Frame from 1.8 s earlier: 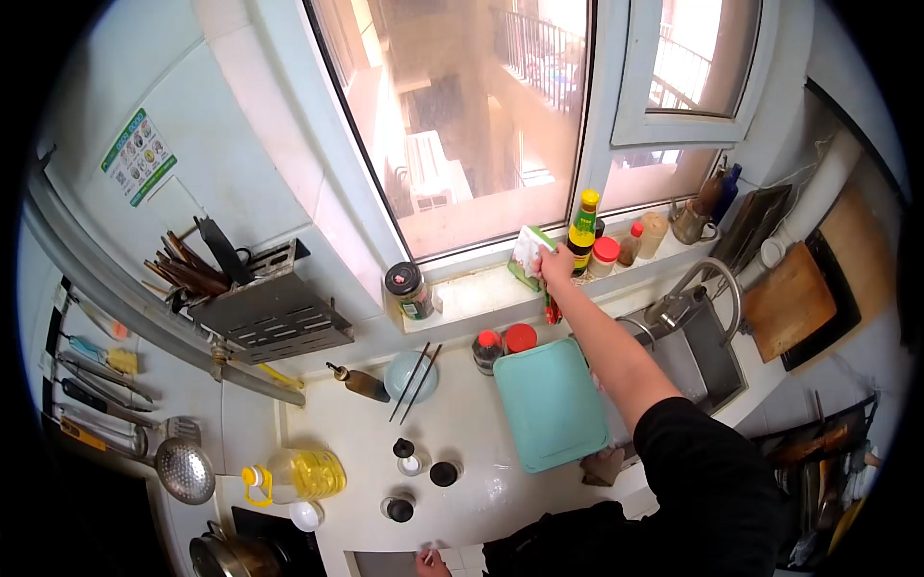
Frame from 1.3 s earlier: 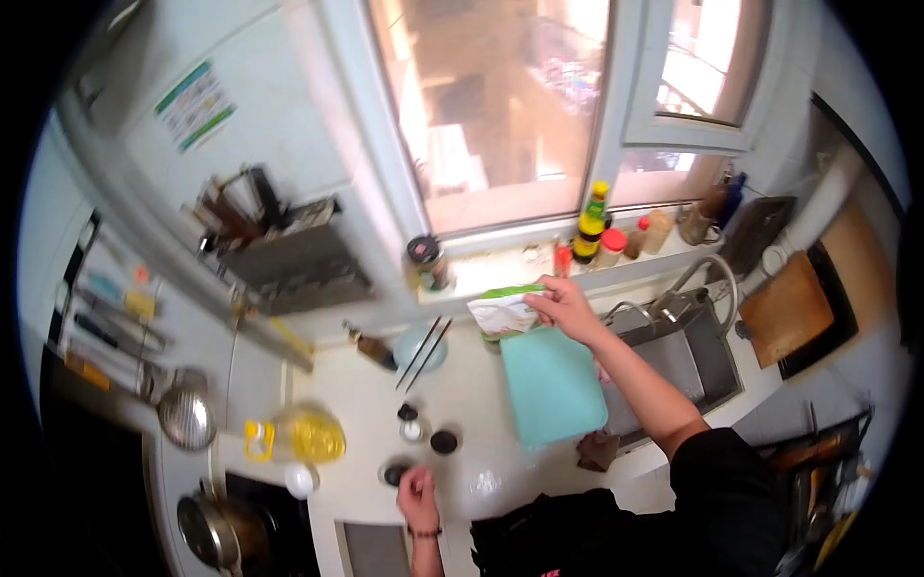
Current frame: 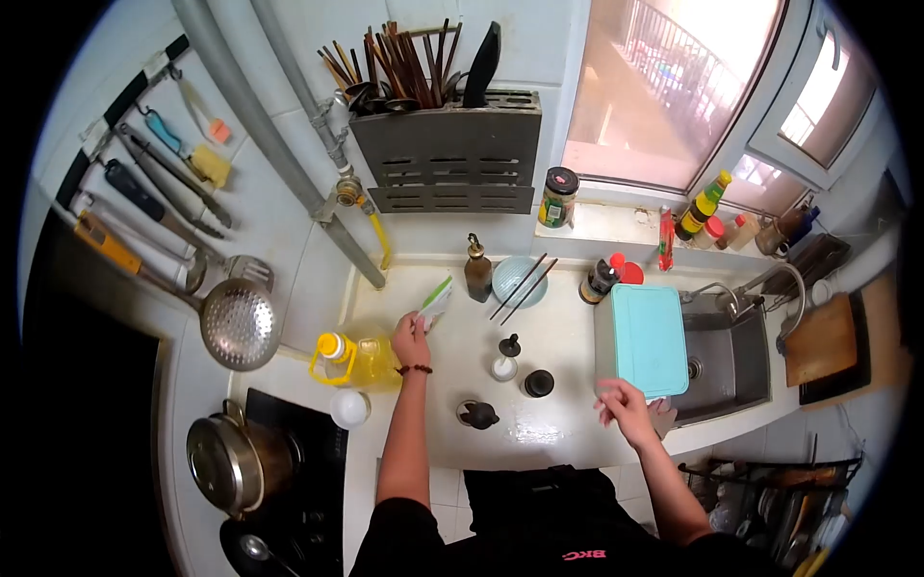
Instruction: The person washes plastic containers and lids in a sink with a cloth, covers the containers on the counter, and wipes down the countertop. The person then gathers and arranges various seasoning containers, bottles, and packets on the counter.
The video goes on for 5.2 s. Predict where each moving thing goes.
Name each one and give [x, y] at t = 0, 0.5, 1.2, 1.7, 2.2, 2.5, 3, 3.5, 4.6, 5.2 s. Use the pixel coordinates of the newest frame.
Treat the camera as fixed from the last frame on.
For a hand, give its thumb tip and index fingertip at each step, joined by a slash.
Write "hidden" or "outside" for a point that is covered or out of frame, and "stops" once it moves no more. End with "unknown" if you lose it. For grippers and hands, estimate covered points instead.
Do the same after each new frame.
green and white seasoning packet: [435, 303] [437, 264] stops
glass jar with black printed lid: [557, 196] [557, 196] [557, 193] [581, 243] [554, 328] stops
small clear zip bag of spice: hidden hidden hidden hidden [571, 220] [571, 220] [559, 219] [621, 214] [800, 383] [562, 447]
left hand: [419, 315]/[415, 311] [427, 266]/[420, 270] [474, 401]/[470, 395] [583, 293]/[561, 260] [563, 341]/[548, 311] [554, 347]/[537, 315] [574, 375]/[556, 352] [585, 313]/[583, 298] [783, 422]/[782, 408] [556, 455]/[550, 449]
right hand: [604, 394]/[597, 384] [608, 420]/[603, 418] [562, 194]/[569, 160] [589, 257]/[595, 206] [563, 342]/[567, 298] [557, 346]/[557, 302] [562, 214]/[560, 203] [628, 211]/[630, 211] [811, 410]/[815, 378] [578, 443]/[577, 439]

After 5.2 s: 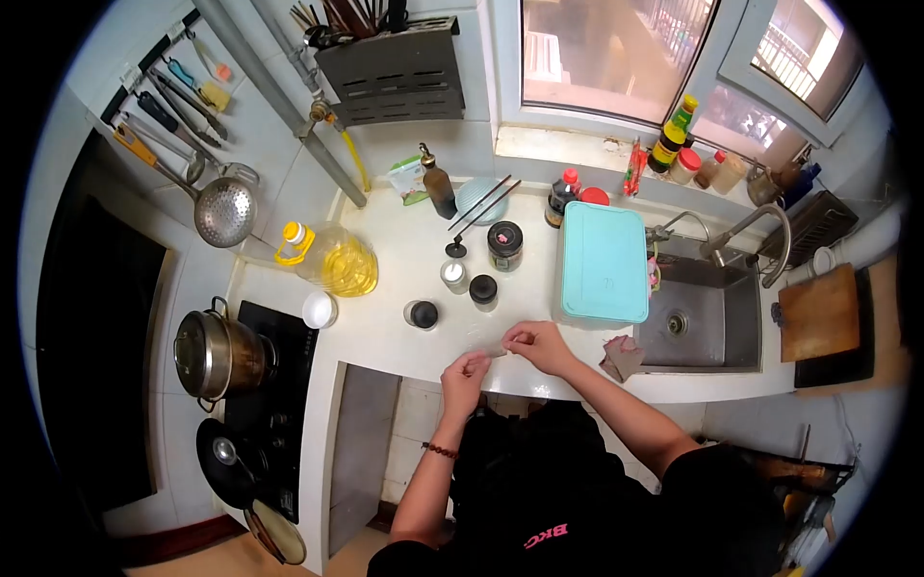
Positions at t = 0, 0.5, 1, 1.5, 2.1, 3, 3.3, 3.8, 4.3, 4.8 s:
small clear zip bag of spice: [494, 351] [482, 326] [492, 314] [492, 314] [492, 314] [492, 314] [492, 314] [492, 314] hidden hidden
red sauce pouch with spout: [634, 169] [634, 169] [634, 169] [634, 169] [632, 166] [575, 292] [527, 327] [499, 333] [499, 324] [499, 324]
left hand: [486, 358]/[483, 353] [475, 331]/[473, 321] [492, 336]/[490, 329] [612, 252]/[609, 250] [627, 180]/[617, 180] [556, 332]/[554, 336] [506, 355]/[503, 358] [475, 344]/[474, 339] [572, 326]/[567, 320] [682, 228]/[674, 224]
right hand: [505, 344]/[505, 340] [489, 323]/[489, 321] [519, 332]/[517, 325] [655, 261]/[646, 257] [726, 341]/[718, 339] [590, 322]/[584, 320] [528, 351]/[525, 347] [537, 365]/[535, 367] [629, 347]/[621, 347] [740, 280]/[731, 275]

